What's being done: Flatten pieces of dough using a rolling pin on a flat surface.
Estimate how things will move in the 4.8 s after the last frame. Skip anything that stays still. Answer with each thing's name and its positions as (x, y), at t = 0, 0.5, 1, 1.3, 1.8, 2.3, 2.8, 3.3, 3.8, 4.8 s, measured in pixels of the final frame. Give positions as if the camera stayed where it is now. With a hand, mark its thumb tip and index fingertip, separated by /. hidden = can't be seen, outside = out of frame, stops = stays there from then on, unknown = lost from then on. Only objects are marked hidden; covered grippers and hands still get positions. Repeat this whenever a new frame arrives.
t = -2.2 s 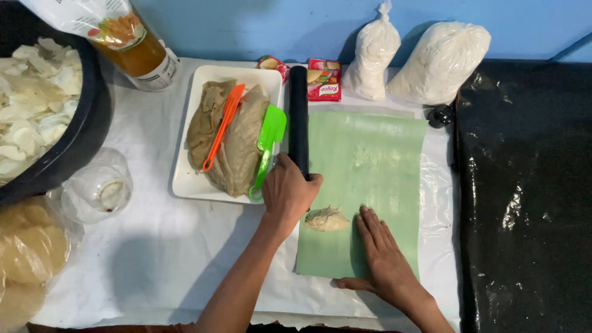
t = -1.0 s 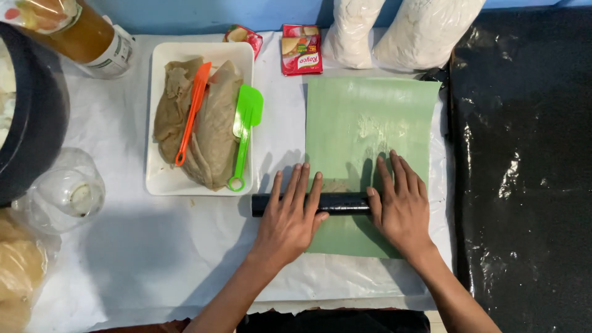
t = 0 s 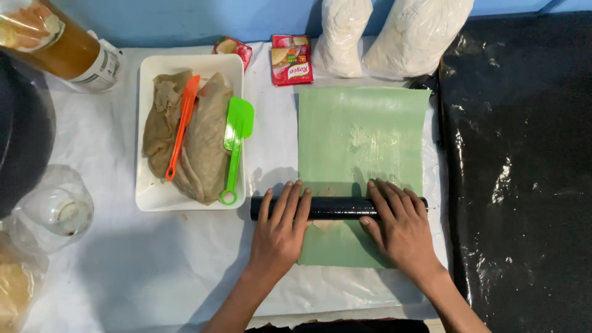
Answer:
black rolling pin: (339, 208) (341, 181) (341, 204) (344, 211) (344, 232) (349, 218) (350, 192) (347, 228) (351, 227) (354, 174)
larger piece of dough: (326, 223) (331, 206) (328, 207) (331, 195) (327, 198) (332, 201) (333, 206) (326, 200) (327, 203) (331, 206)
left hand: (310, 220)/(306, 192) (328, 176)/(314, 140) (308, 217)/(309, 187) (312, 232)/(307, 198) (300, 243)/(304, 218) (322, 227)/(309, 194) (325, 174)/(308, 137) (304, 253)/(307, 217) (301, 240)/(305, 216) (333, 139)/(320, 117)
right hand: (363, 218)/(373, 183) (374, 156)/(386, 130) (367, 191)/(376, 176) (369, 211)/(387, 174) (375, 251)/(380, 221) (356, 221)/(368, 188) (359, 165)/(373, 130) (364, 242)/(374, 210) (365, 242)/(373, 213) (388, 111)/(394, 101)

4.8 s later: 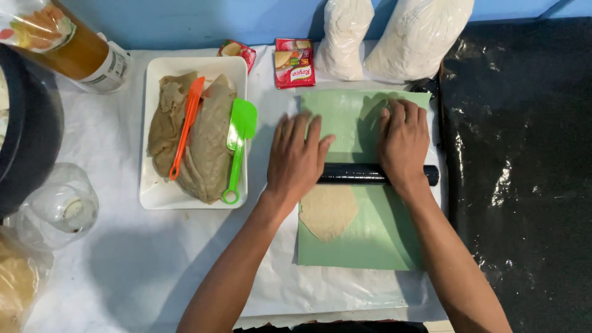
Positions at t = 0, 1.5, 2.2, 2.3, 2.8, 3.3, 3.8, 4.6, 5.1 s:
black rolling pin: (352, 174) (347, 238) (352, 211) (353, 202) (353, 166) (352, 163) (353, 199) (354, 236) (349, 188)
left hand: (331, 139)/(318, 118) (299, 260)/(306, 231) (316, 219)/(310, 187) (323, 202)/(309, 170) (333, 132)/(317, 100) (328, 177)/(324, 154) (323, 195)/(308, 160) (307, 247)/(308, 223) (320, 165)/(307, 129)
right hand: (385, 111)/(392, 101) (364, 255)/(371, 229) (352, 223)/(366, 189) (353, 206)/(366, 173) (363, 129)/(375, 103) (364, 145)/(367, 140) (358, 190)/(373, 156) (368, 253)/(376, 224) (361, 168)/(370, 137)

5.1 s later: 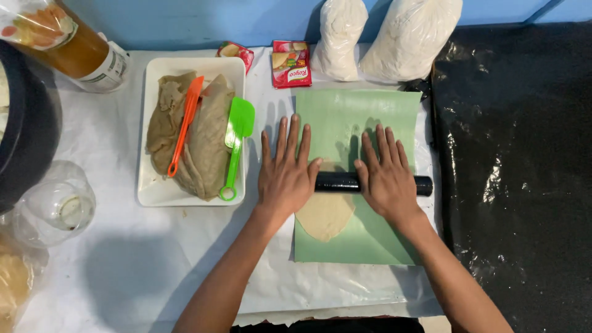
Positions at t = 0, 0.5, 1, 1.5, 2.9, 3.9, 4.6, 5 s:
black rolling pin: (347, 182) (347, 196) (346, 200) (347, 162) (343, 219) (340, 177) (340, 142) (333, 148)
larger piece of dough: (327, 203) (326, 190) (323, 196) (325, 202) (322, 186) (324, 211) (320, 197) (320, 197)
left hand: (319, 160)/(306, 125) (316, 204)/(301, 170) (299, 215)/(301, 190) (322, 135)/(302, 103) (300, 255)/(304, 220) (312, 169)/(296, 139) (253, 156)/(241, 148) (244, 164)/(241, 155)
right hand: (358, 163)/(366, 134) (356, 208)/(372, 173) (354, 213)/(357, 184) (351, 130)/(363, 105) (361, 246)/(368, 212) (353, 170)/(363, 138) (360, 103)/(365, 94) (315, 152)/(323, 136)

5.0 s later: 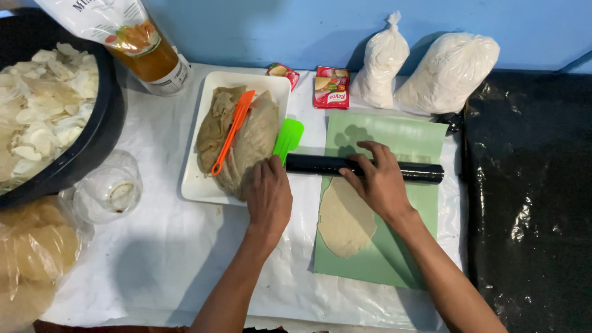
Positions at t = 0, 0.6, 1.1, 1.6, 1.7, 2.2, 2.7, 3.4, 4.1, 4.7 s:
green spatula: (280, 155) (227, 199) (227, 202) (237, 199) (239, 198) (244, 203) (247, 211) (340, 249) (352, 258) (370, 264)
green leaf-like sheet: (379, 198) (379, 198) (379, 198) (379, 198) (379, 198) (379, 198) (379, 198) (384, 194) (377, 185) (377, 186)
smaller piece of dough: hidden hidden hidden hidden hidden (264, 190) (267, 192) (366, 227) (361, 223) (367, 229)
left hand: (278, 175)/(276, 167) (223, 208)/(222, 204) (231, 202)/(222, 213) (243, 196)/(233, 208) (244, 197)/(235, 208) (248, 201)/(245, 220) (250, 204)/(252, 229) (341, 262)/(339, 240) (346, 283)/(351, 240) (365, 282)/(368, 246)
right hand: (346, 171)/(355, 157) (280, 203)/(285, 188) (272, 201)/(276, 194) (273, 201)/(271, 191) (272, 201)/(270, 195) (278, 203)/(270, 196) (284, 211)/(272, 191) (396, 298)/(393, 267) (378, 283)/(382, 271) (378, 281)/(386, 270)

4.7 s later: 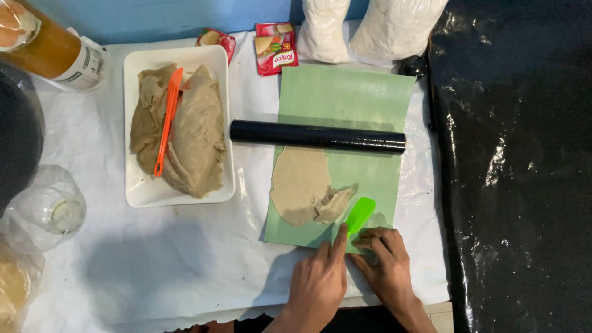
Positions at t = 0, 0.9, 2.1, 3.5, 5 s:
black rolling pin: (318, 137) (318, 137) (317, 138) (336, 209) (338, 187)
green spatula: (342, 240) (319, 247) (238, 189) stops
larger piece of dough: (300, 185) (300, 185) (300, 185) (299, 170) (303, 163)
smaller piece of dough: (335, 204) (341, 197) (337, 203) (338, 191) (336, 197)
left hand: (338, 260)/(338, 223) (317, 276)/(318, 232) (291, 150)/(296, 132) (319, 225)/(316, 196) (317, 197)/(300, 162)
right hand: (353, 256)/(359, 243) (360, 252)/(363, 242) (360, 251)/(363, 239) (365, 208)/(369, 184) (373, 163)/(380, 139)

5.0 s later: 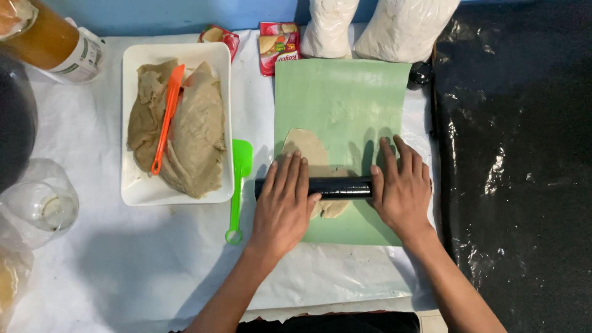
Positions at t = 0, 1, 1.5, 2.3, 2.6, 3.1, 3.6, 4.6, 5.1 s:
black rolling pin: (340, 188) (348, 232) (347, 225) (348, 182) (346, 190) (345, 206) (345, 169) (339, 239) (340, 220)
larger piece of dough: (306, 162) (296, 181) (297, 175) (304, 205) (302, 172) (299, 175) (302, 200) (300, 184) (302, 177)
smaller piece of dough: (337, 197) (335, 197) (336, 194) (337, 212) (338, 210) (337, 205) (337, 210) (337, 195) (338, 192)
left hand: (318, 196)/(302, 160) (312, 250)/(311, 226) (310, 239)/(308, 209) (322, 142)/(305, 113) (321, 204)/(322, 176) (325, 218)/(313, 180) (329, 133)/(308, 97) (323, 259)/(316, 233) (324, 208)/(313, 171)
right hand: (376, 165)/(384, 141) (383, 245)/(388, 221) (374, 240)/(377, 209) (386, 137)/(400, 112) (388, 157)/(387, 148) (363, 209)/(376, 176) (376, 125)/(388, 98) (354, 253)/(360, 220) (352, 211)/(363, 173)

